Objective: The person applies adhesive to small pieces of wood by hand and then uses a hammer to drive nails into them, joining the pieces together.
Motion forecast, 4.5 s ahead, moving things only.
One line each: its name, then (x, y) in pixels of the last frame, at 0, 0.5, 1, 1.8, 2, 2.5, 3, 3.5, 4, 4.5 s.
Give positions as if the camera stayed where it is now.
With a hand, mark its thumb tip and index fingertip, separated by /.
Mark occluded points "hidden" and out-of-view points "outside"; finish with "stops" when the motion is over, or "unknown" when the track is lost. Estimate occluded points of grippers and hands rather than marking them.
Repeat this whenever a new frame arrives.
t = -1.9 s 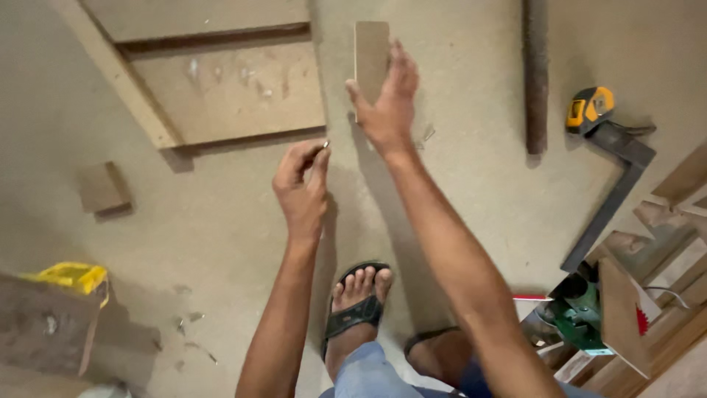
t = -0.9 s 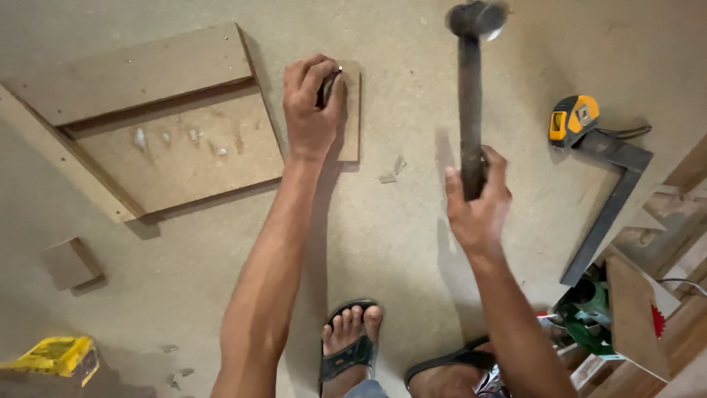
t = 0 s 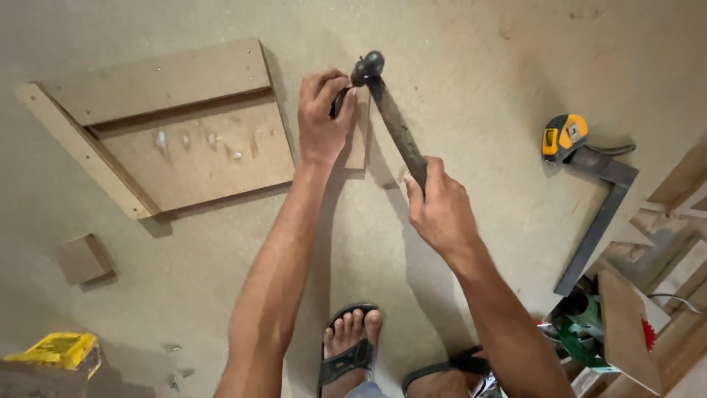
small rectangular wood strip: (358, 126) (358, 126) (352, 119) (369, 113) (375, 132) stops
ball-peen hammer: (395, 127) (401, 117) (391, 117) (441, 147) (449, 161) (449, 162) (447, 164) (446, 165) (416, 168) (421, 182)
small metal nail: (389, 186) (389, 186) (389, 186) (389, 186) (389, 186) (381, 163) (373, 142) (370, 138) (366, 139) (365, 141)
left hand: (352, 92)/(346, 82) (351, 96)/(343, 83) (368, 134)/(314, 87) (378, 125)/(327, 82) (383, 127)/(349, 90) (375, 181)/(376, 174) (366, 142)/(362, 136) stops
right hand: (406, 176)/(421, 157) (410, 174)/(425, 156) (399, 161)/(414, 146) (427, 166)/(432, 167) (434, 168)/(432, 177) (437, 163)/(432, 173) (434, 164)/(430, 174) (436, 166)/(431, 174) (421, 220)/(436, 200) (419, 227)/(437, 209)

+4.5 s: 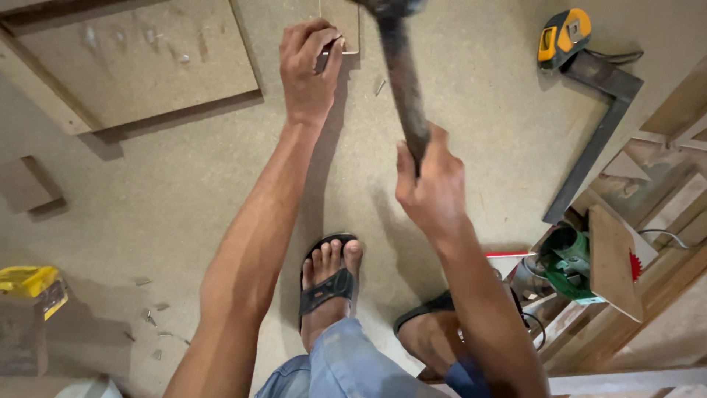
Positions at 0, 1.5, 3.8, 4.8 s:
small rectangular wood strip: (339, 13) (339, 13) (339, 13) outside
ball-peen hammer: (403, 83) (443, 66) (449, 47) (460, 19)
small metal nail: (340, 39) (342, 53) stops
left hand: (340, 41)/(335, 35) (338, 67)/(342, 36) (334, 20)/outside (365, 45)/outside
right hand: (401, 144)/(422, 122) (426, 95)/(434, 101) (421, 98)/(446, 86) (427, 110)/(439, 106)

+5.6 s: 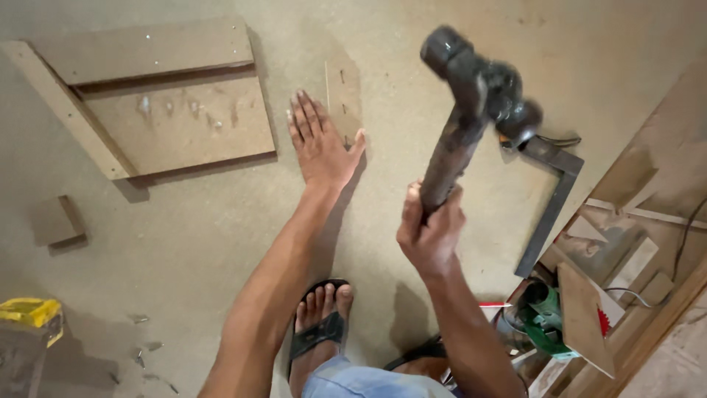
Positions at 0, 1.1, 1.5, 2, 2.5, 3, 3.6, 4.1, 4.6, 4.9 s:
small rectangular wood strip: (344, 102) (345, 97) (349, 106) (324, 118) (324, 118) (324, 118) (324, 118) (224, 69) (103, 379) (136, 356)
ball-peen hammer: (458, 138) (385, 84) (410, 92) (267, 157) stops
dark brown board with cut corners: (18, 363) (18, 363) (18, 363) (18, 363) (9, 329) outside outside (27, 274) stops
left hand: (361, 134)/(308, 97) (365, 134)/(312, 99) (365, 138)/(314, 101) (292, 218)/(258, 191) outside/(5, 341) outside (161, 241)/(123, 218) (167, 157)/(119, 109) outside outside
right hand: (406, 187)/(421, 179) (392, 141)/(404, 132) (411, 145)/(427, 133) (366, 148)/(381, 124) (102, 267)/(69, 247) outside (73, 325)/(15, 297) (148, 314)/(116, 289) (46, 387)/outside (55, 380)/outside

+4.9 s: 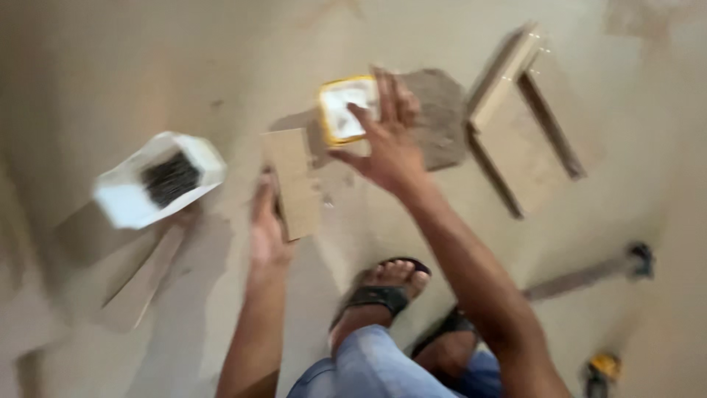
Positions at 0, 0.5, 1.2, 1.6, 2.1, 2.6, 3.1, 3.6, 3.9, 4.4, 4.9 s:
small rectangular wood strip: (292, 184) (301, 162) (328, 163) (332, 165) (314, 157) (300, 184) (300, 168) (319, 167) (310, 154) (290, 123) (318, 154)
left hand: (262, 185)/(282, 163) (285, 155)/(308, 137) (336, 182)/(322, 149) (340, 182)/(327, 149) (328, 172)/(307, 142) (291, 177)/(290, 153) (281, 164)/(290, 142) (302, 164)/(310, 140) (291, 155)/(296, 128) (272, 133)/(287, 107) (298, 152)/(313, 128)
right hand: (333, 156)/(347, 107) (368, 156)/(382, 118) (382, 179)/(364, 134) (375, 177)/(363, 138) (375, 182)/(356, 153) (336, 156)/(344, 105) (363, 175)/(359, 137) (330, 170)/(319, 130) (331, 189)/(314, 147) (335, 198)/(322, 161) (338, 173)/(338, 120)

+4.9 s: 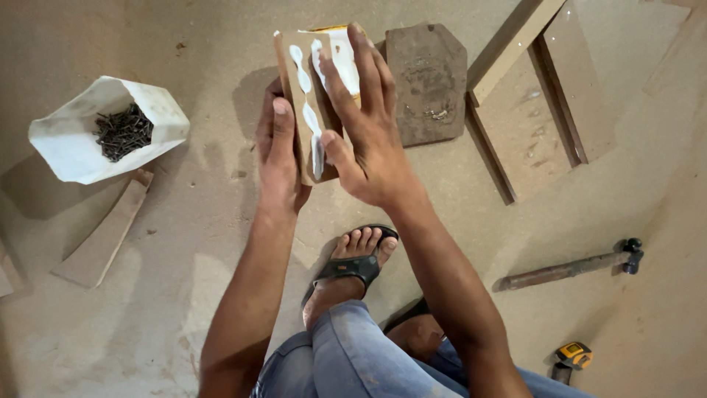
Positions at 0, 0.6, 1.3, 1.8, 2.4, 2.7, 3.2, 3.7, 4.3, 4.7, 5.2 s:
small rectangular wood strip: (308, 107) (285, 56) (515, 128) (519, 122) (506, 132) (505, 131) (501, 129) (506, 135) (542, 144) (549, 165) (539, 156)
left hand: (276, 102)/(299, 75) (257, 59)/(279, 18) (519, 111)/(528, 118) (522, 107)/(531, 109) (512, 109)/(512, 115) (511, 109)/(508, 124) (510, 112)/(514, 103) (511, 116)/(514, 129) (540, 118)/(543, 138) (548, 134)/(552, 149) (541, 127)/(537, 149)
right hand: (323, 131)/(326, 65) (437, 195)/(415, 133) (521, 184)/(548, 153) (503, 196)/(533, 156) (483, 203)/(491, 192) (503, 207)/(501, 178) (544, 182)/(547, 159) (531, 185)/(579, 152) (552, 196)/(574, 166) (532, 200)/(599, 155) (554, 186)/(601, 149)

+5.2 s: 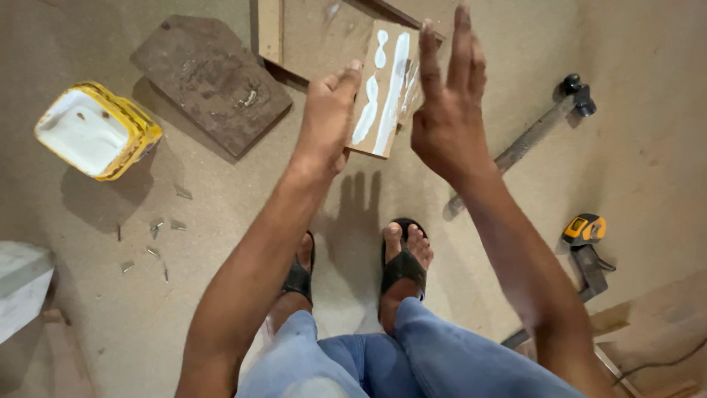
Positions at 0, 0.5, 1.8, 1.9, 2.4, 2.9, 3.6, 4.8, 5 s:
small rectangular wood strip: (381, 88) (364, 70) (402, 18) (411, 33) (426, 90) (430, 89) (428, 94) (412, 100) (412, 100)
wooden panel with nailed edge strips: (340, 35) (340, 35) (382, 51) (380, 68) (434, 44) (438, 59) (440, 76) (428, 94) (428, 94)
left hand: (355, 62)/(377, 82) (334, 42)/(356, 66) (382, 49)/(363, 3) (394, 68)/(371, 7) (403, 115)/(413, 71) (414, 119)/(420, 82) (417, 120)/(422, 88) (404, 128)/(400, 85) (386, 133)/(372, 96)
right hand: (433, 103)/(425, 43) (452, 109)/(415, 57) (405, 38)/outside (420, 43)/outside (508, 70)/(538, 42) (497, 99)/(529, 71) (490, 100)/(517, 73) unknown

